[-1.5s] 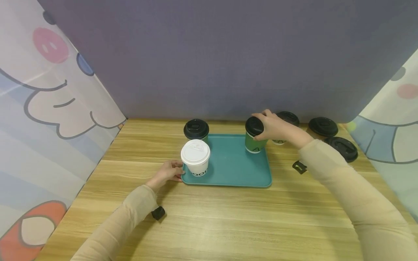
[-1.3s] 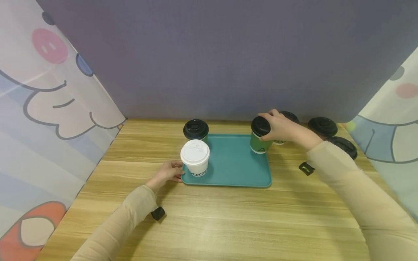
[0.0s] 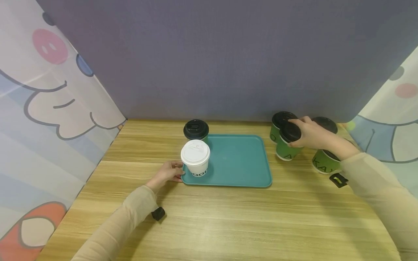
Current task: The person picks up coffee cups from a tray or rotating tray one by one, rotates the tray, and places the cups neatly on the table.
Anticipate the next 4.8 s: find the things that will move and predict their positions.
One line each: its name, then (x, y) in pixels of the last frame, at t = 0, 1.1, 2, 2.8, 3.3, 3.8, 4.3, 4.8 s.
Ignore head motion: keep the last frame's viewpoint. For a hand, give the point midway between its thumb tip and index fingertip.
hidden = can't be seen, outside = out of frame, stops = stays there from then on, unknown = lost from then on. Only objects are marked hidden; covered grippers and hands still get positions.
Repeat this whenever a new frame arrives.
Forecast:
right hand: (291, 133) (293, 140) (293, 142) (291, 141) (288, 134) (277, 135) (262, 138) (242, 140)

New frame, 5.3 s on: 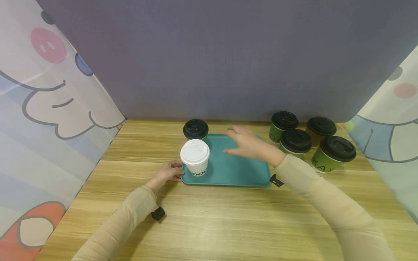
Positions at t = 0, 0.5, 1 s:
right hand: (222, 142) (209, 145) (195, 148)

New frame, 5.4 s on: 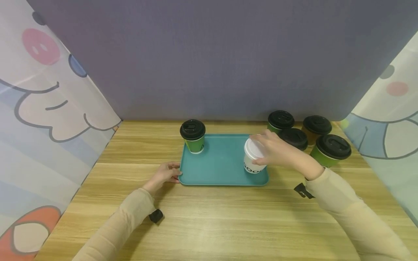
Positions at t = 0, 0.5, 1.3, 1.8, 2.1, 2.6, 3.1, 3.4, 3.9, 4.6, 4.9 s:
white coffee cup with white lid: (255, 155) (267, 158) (293, 165) (307, 169) (318, 172) (332, 177) (340, 179) (343, 179) (344, 180) (344, 180) (349, 180)
right hand: (254, 151) (266, 154) (298, 161) (313, 165) (325, 168) (341, 172) (350, 173) (352, 175) (352, 175) (350, 175) (345, 164)

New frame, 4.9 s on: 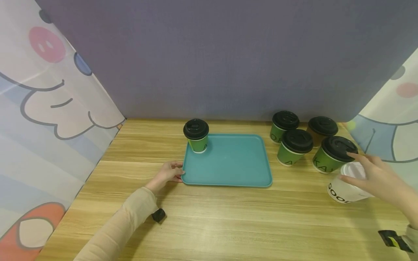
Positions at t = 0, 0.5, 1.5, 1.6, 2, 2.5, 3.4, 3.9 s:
right hand: (351, 166) (325, 159) (261, 152) (256, 151) (237, 147) (220, 141) (202, 132) (191, 128)

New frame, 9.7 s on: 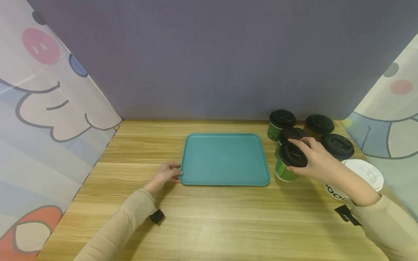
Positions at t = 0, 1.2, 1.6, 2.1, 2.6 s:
green coffee cup with black lid: (291, 161) (302, 170) (302, 172) stops
right hand: (292, 156) (304, 165) (304, 167) (304, 169) (304, 170)

